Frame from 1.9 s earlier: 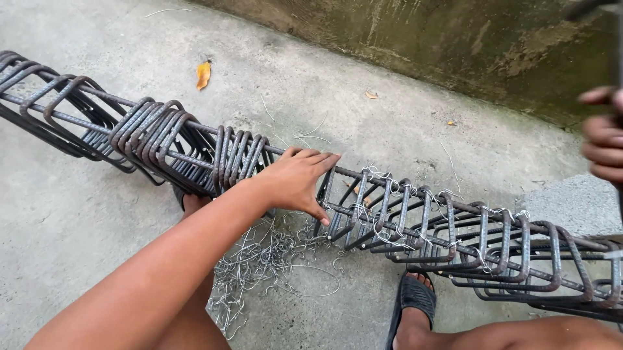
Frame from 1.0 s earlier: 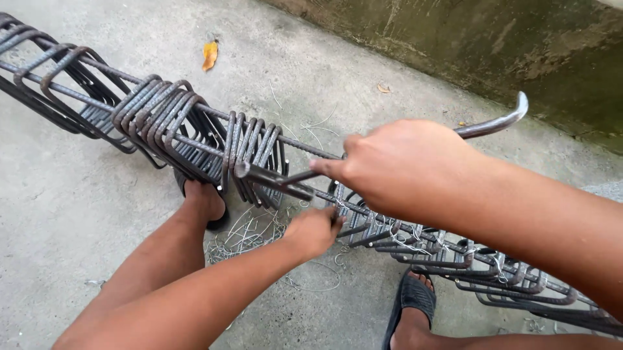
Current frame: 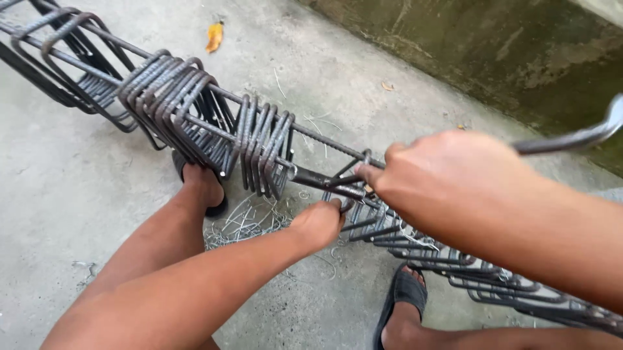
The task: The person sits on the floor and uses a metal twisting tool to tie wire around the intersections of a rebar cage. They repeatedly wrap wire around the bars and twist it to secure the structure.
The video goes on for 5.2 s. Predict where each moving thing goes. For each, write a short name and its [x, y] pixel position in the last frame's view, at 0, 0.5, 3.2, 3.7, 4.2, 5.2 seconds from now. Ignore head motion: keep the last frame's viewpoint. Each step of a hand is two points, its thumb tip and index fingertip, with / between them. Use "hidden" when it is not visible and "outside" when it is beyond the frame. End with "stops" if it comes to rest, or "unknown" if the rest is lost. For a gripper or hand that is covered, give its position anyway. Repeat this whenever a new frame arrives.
T-handled metal twisting tool: [399, 169] [406, 132] hidden hidden outside [538, 189]
piece of thin tie wire: hidden hidden hidden [333, 236] [409, 270] [520, 158]
rectangular rebar stirrup: [348, 187] [358, 189] [390, 189] stops
left hand: [339, 217]/[336, 218] [341, 217]/[337, 218] [330, 247]/[334, 244] [336, 242]/[332, 247] [394, 284]/[381, 281] [533, 163]/[524, 178]
right hand: [406, 183]/[369, 161] [456, 153]/[401, 110] unknown

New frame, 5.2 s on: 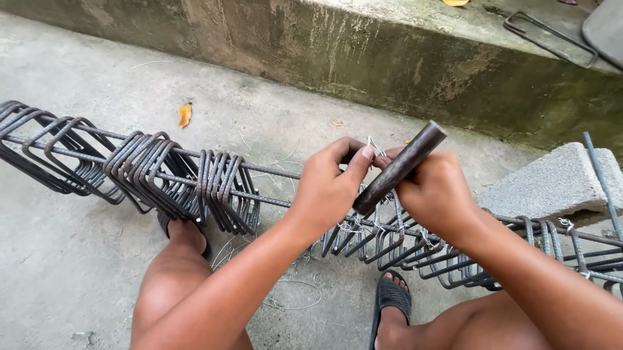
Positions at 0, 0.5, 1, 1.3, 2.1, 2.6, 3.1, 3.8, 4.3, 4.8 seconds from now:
T-handled metal twisting tool: [401, 168] [411, 180] [412, 190] [431, 190] [420, 222] [410, 230] [406, 228] [448, 189] [420, 220] [391, 259]
piece of thin tie wire: [375, 150] [367, 169] [370, 180] [366, 189] [374, 196] [371, 225] [369, 207] [383, 192] [379, 222] [367, 263]
left hand: [368, 150]/[374, 161] [353, 155]/[366, 177] [358, 163]/[362, 188] [352, 184]/[345, 206] [361, 215]/[354, 218] [365, 240]/[362, 229] [369, 209]/[359, 208] [361, 201]/[355, 203] [380, 228]/[379, 248] [367, 275]/[345, 276]
right hand: [378, 166]/[377, 162] [386, 170]/[390, 177] [383, 180]/[390, 188] [385, 196]/[384, 192] [387, 211]/[379, 198] [375, 226]/[393, 250] [373, 207]/[376, 210] [406, 171]/[389, 185] [384, 218]/[378, 241] [373, 264]/[381, 277]

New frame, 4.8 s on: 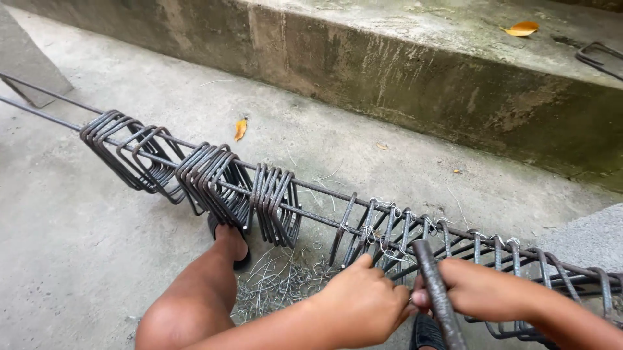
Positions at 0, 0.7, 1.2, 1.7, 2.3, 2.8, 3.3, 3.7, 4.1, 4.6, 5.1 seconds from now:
T-handled metal twisting tool: [438, 297] [416, 267] [444, 234] [445, 216] [486, 193] [470, 182] [498, 194] [495, 212] [466, 214] [534, 169] [465, 179]
piece of thin tie wire: [412, 297] [393, 258] [412, 232] [415, 222] [406, 215] [410, 205] [418, 214] [412, 217] [391, 211] [388, 185] [400, 184]
left hand: [412, 309]/[388, 306] [374, 277]/[373, 270] [409, 243]/[396, 255] [413, 235]/[394, 251] [406, 221]/[372, 252] [401, 196]/[377, 233] [413, 208]/[406, 236] [406, 217]/[417, 242] [391, 216]/[390, 227] [386, 181]/[401, 178] [394, 179]/[401, 174]
right hand: [418, 299]/[425, 314] [401, 266]/[420, 289] [417, 217]/[420, 244] [415, 205]/[427, 240] [452, 177]/[448, 185] [445, 195]/[438, 175] [450, 214]/[460, 188] [447, 223]/[460, 202] [417, 219]/[439, 214] [489, 162]/[504, 173] [423, 196]/[435, 185]

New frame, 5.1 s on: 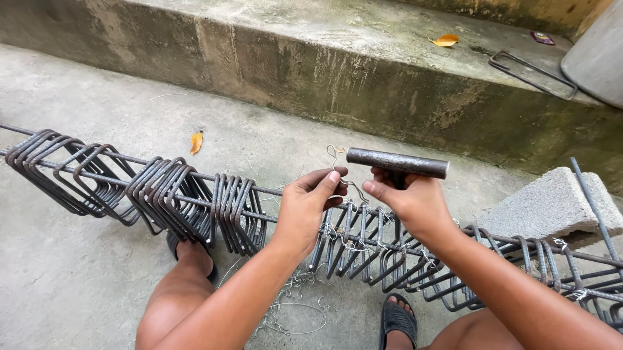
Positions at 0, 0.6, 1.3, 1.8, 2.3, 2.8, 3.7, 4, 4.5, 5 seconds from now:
T-handled metal twisting tool: [397, 167] [391, 170] [418, 168] [418, 172] [408, 174] [407, 178] [414, 176] [383, 207] [399, 192] [406, 169]
piece of thin tie wire: [344, 178] [346, 175] [359, 183] [343, 173] [347, 165] [354, 165] [354, 160] [341, 154] [324, 157] [365, 182]
left hand: [338, 174]/[344, 169] [353, 182]/[352, 168] [352, 184]/[354, 170] [332, 173]/[337, 165] [335, 166]/[347, 166] [363, 184]/[368, 189] [348, 188]/[356, 198] [331, 178]/[340, 165] [313, 174]/[329, 165] [352, 190]/[367, 187]
right hand: [365, 186]/[374, 176] [359, 189]/[367, 178] [393, 175]/[398, 176] [387, 185]/[394, 174] [381, 194]/[391, 180] [372, 193]/[380, 188] [399, 180]/[403, 173] [380, 199]/[371, 190] [379, 196]/[375, 190] [374, 181]/[375, 148]

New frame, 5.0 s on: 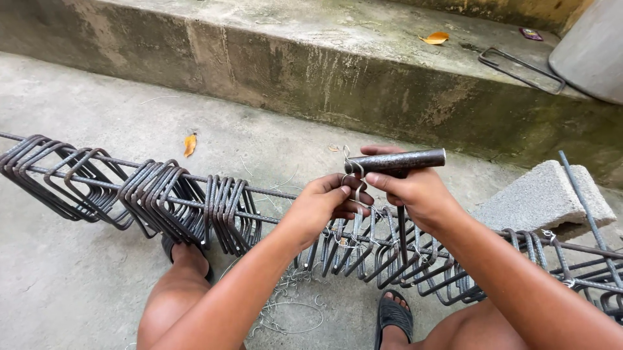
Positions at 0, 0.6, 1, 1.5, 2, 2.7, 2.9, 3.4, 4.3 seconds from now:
T-handled metal twisting tool: [396, 165] [382, 177] [376, 185] [371, 206] [372, 218] [393, 223] [392, 224] [407, 204] [355, 207]
piece of thin tie wire: [356, 180] [347, 178] [343, 191] [347, 211] [343, 221] [327, 238] [325, 238] [303, 208] [324, 192]
left hand: [344, 188]/[359, 185] [345, 180]/[347, 171] [341, 166]/[363, 197] [330, 175]/[363, 215] [333, 184]/[358, 235] [337, 223]/[333, 243] [332, 231]/[328, 246] [298, 223]/[302, 232] [324, 212]/[329, 210]
right hand: [365, 178]/[366, 146] [344, 182]/[349, 154] [343, 189]/[341, 160] [357, 200]/[341, 167] [357, 213]/[341, 183] [372, 225]/[335, 204] [366, 228]/[333, 208] [383, 205]/[362, 183] [343, 191]/[335, 201]

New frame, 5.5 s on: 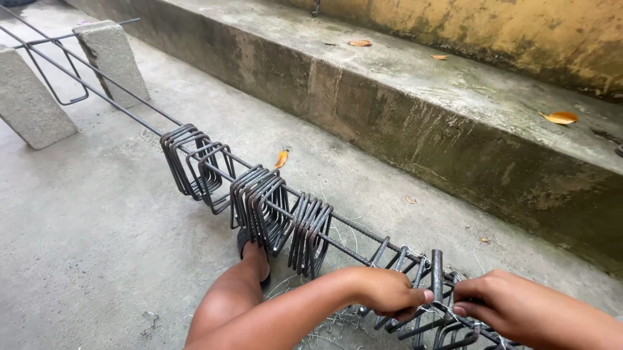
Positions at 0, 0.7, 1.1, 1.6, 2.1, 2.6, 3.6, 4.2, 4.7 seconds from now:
piece of thin tie wire: [440, 307] [453, 273] [432, 269] [426, 287] [434, 276] [431, 284] [451, 282] [440, 304] [436, 297]
left hand: [433, 294]/[392, 322] [435, 265]/[418, 305] [428, 254]/[404, 281] [427, 286]/[385, 300] [431, 265]/[409, 289] [439, 274]/[425, 319] [442, 264]/[435, 288] [435, 308]/[420, 326] [440, 283]/[430, 332]
right hand: [457, 310]/[476, 319] [463, 276]/[492, 285] [452, 277]/[481, 299] [429, 288]/[435, 296] [436, 285]/[443, 301] [448, 283]/[467, 293] [437, 290]/[463, 300] [449, 302]/[473, 333] [457, 288]/[460, 320]

